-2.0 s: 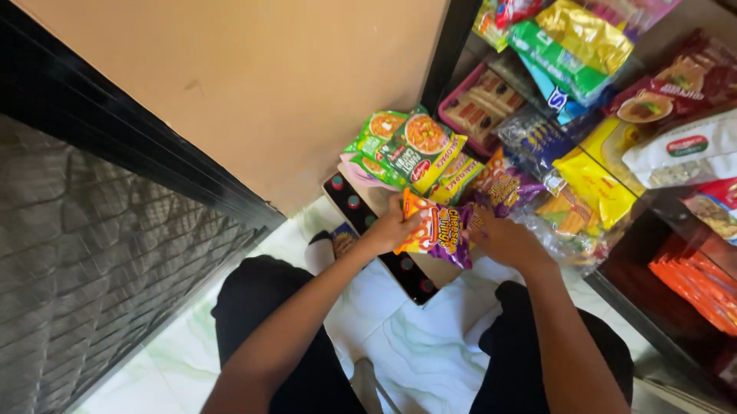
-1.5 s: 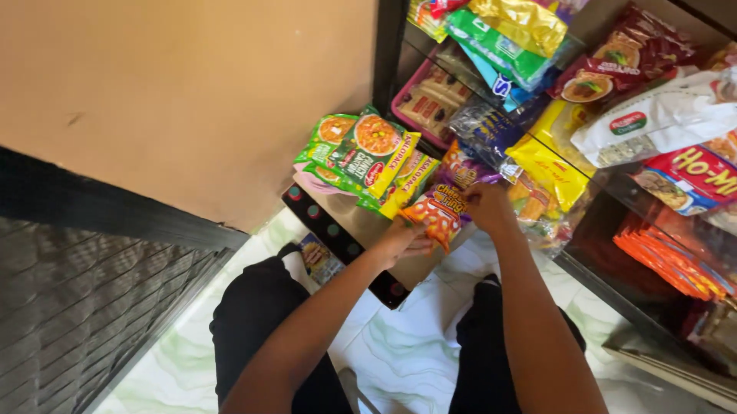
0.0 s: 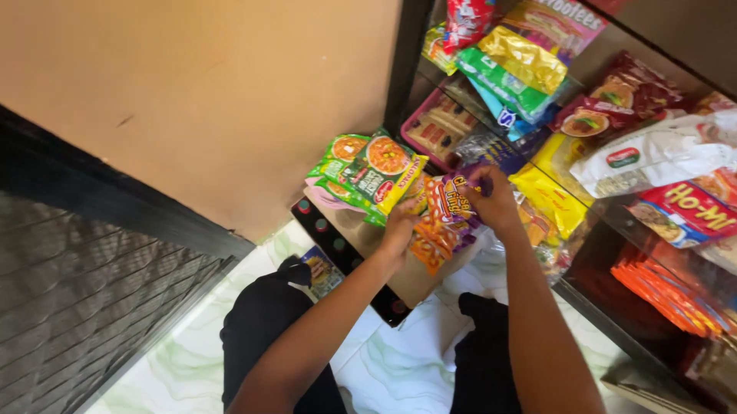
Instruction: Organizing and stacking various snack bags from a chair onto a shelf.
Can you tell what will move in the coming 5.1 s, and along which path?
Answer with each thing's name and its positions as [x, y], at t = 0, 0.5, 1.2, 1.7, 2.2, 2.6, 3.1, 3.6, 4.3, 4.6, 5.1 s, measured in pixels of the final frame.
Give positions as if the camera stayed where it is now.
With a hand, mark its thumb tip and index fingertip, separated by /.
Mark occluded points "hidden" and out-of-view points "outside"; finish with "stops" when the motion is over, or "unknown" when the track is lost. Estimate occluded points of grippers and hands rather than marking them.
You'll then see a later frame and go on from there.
orange and purple Cheese Ring bag: [449, 198] [419, 201] [416, 194] [418, 191] [421, 194] [419, 197] [414, 211] stops
navy and yellow Piattos bag: hidden hidden hidden hidden hidden hidden outside outside [342, 266] [377, 253] [378, 257]
left hand: [418, 218]/[417, 202] [413, 214]/[404, 190] [401, 242]/[419, 210] [402, 244]/[421, 212] [403, 245]/[425, 215] [408, 254]/[430, 221] [481, 126]/[480, 86] [470, 69]/[462, 53] [341, 265]/[344, 268] [376, 269]/[380, 267] [358, 272]/[333, 256]
right hand: [463, 190]/[476, 184] [420, 221]/[421, 181] [462, 227]/[478, 199] [444, 237]/[462, 219] [449, 228]/[452, 196] [440, 231]/[433, 198] [552, 17]/outside outside [403, 282]/[397, 256] [380, 306]/[370, 282] [392, 304]/[391, 272]

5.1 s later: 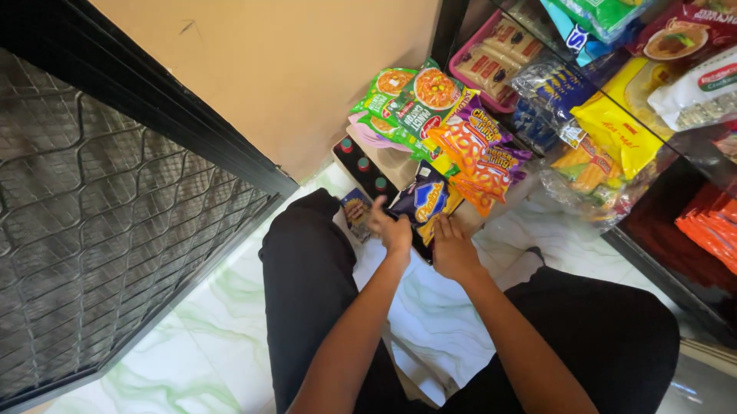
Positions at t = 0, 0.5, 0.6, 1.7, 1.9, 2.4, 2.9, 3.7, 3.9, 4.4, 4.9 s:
navy and yellow Piattos bag: hidden hidden hidden outside outside [435, 151] [438, 202] [443, 197] [444, 199] [437, 211] [409, 97]
left hand: [405, 218]/[379, 202] [403, 222]/[395, 204] [403, 215]/[393, 197] outside outside [431, 162]/[404, 132] [427, 197]/[420, 179] [413, 227]/[431, 201] [410, 229]/[435, 202] [403, 224]/[413, 204] [387, 140]/[382, 117]
right hand: [438, 249]/[438, 218] [433, 254]/[418, 235] [432, 249]/[418, 234] outside outside [484, 196]/[488, 160] [448, 255]/[438, 226] [431, 254]/[421, 221] [441, 248]/[439, 220] [449, 260]/[442, 234] [481, 166]/[479, 146]

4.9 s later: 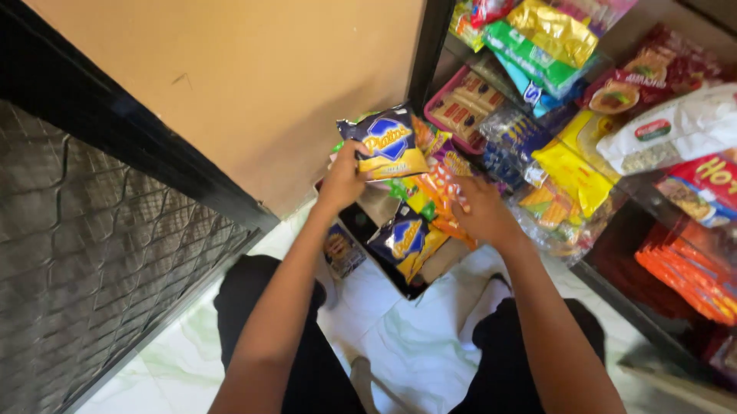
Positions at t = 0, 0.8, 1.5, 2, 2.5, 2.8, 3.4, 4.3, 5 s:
orange and purple Cheese Ring bag: [443, 187] [419, 164] [411, 162] stops
navy and yellow Piattos bag: [386, 143] [363, 112] [363, 122] stops
navy and yellow Piattos bag: outside outside outside outside outside outside outside [460, 193] [459, 208]
left hand: [370, 177]/[365, 155] [370, 167]/[359, 123] [379, 186]/[393, 143] [502, 44]/[514, 6] [582, 2]/outside outside outside [415, 219]/[423, 195] [421, 207]/[439, 175]
right hand: [456, 201]/[454, 183] [423, 203]/[419, 165] [414, 193]/[417, 153] outside outside outside outside [488, 193]/[507, 182] [480, 220]/[485, 206]

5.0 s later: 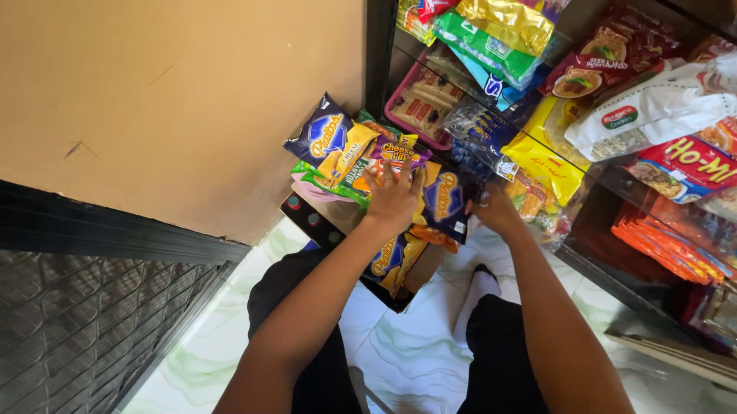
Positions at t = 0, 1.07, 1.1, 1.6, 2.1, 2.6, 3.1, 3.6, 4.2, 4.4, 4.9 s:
navy and yellow Piattos bag: [444, 200] [416, 210] [416, 210] [416, 210] [416, 210] [416, 210] [416, 210] [416, 210] hidden hidden hidden
navy and yellow Piattos bag: hidden outside outside [483, 123] [408, 162] [445, 176] [431, 182] [422, 188] stops
left hand: [406, 203]/[420, 167] [591, 66]/[596, 47] [587, 64]/[593, 45] [445, 129]/[421, 72] [387, 163]/[381, 137] [369, 214]/[384, 191] [364, 211]/[381, 175] [378, 219]/[388, 174] [403, 201]/[413, 159] [470, 170]/[474, 141] [621, 61]/[635, 49]
right hand: [467, 206]/[470, 191] outside outside [532, 166]/[546, 153] [435, 165]/[458, 133] [456, 180]/[480, 149] [438, 196]/[448, 165] [443, 200]/[443, 178] [464, 205]/[465, 179] [555, 169]/[558, 138] [712, 52]/[725, 6]

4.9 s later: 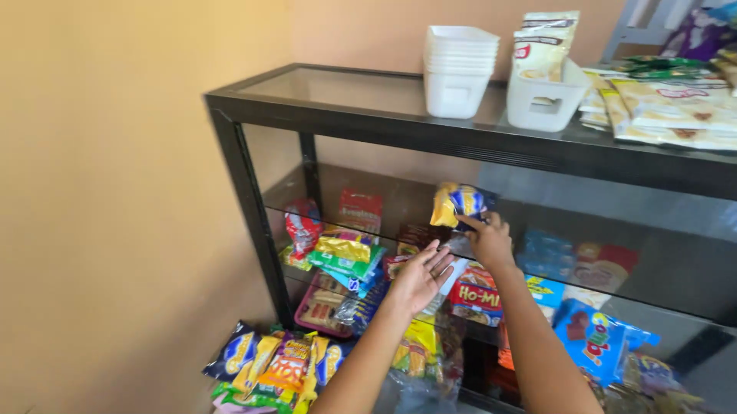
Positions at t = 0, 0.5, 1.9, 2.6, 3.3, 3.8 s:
navy and yellow Piattos bag: [463, 206] [352, 315] [283, 357] [270, 364] [274, 363] [282, 362]
left hand: [429, 249]/[436, 240] [351, 314]/[361, 307] [281, 389]/[277, 373] [284, 393]/[281, 369] [293, 397]/[280, 376] [293, 400]/[290, 378]
right hand: [470, 232]/[458, 213] [393, 343]/[388, 323] [307, 370]/[316, 347] [301, 400]/[288, 367] [301, 413]/[275, 375] [318, 387]/[314, 358]

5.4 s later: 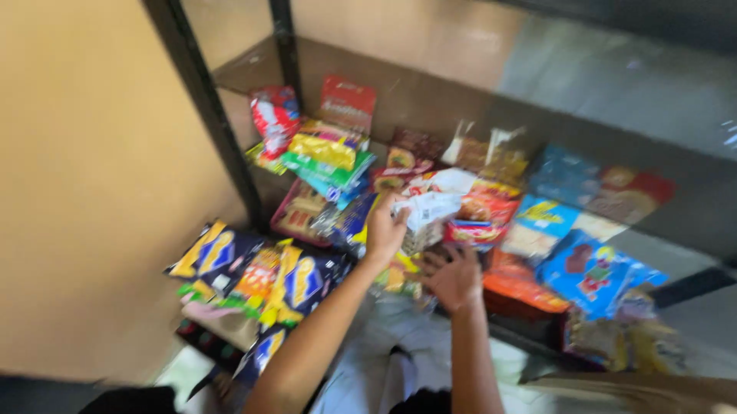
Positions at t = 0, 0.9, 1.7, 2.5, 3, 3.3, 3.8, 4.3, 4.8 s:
white Rebisco crackers bag: [428, 207] [402, 287] [363, 297] [411, 366] [383, 341] [383, 341] [383, 341] hidden hidden
red and blue Ho-Mi noodle pack: [473, 229] [513, 269] [499, 256] [499, 256] [499, 256] [499, 256] [493, 274] [359, 338] [329, 390]
left hand: [410, 209]/[405, 202] [367, 274]/[367, 278] [324, 272]/[326, 272] [401, 394]/[393, 370] [382, 413]/[381, 399] [403, 370]/[407, 361] [448, 323]/[455, 313] [346, 305]/[369, 318] [337, 326]/[375, 338]
right hand: [467, 242]/[445, 243] [509, 274]/[525, 287] [477, 262]/[464, 247] [416, 388]/[421, 376] [423, 373]/[429, 370] [508, 341]/[505, 334] [524, 299]/[507, 288] outside/[382, 391] [386, 339]/[376, 333]

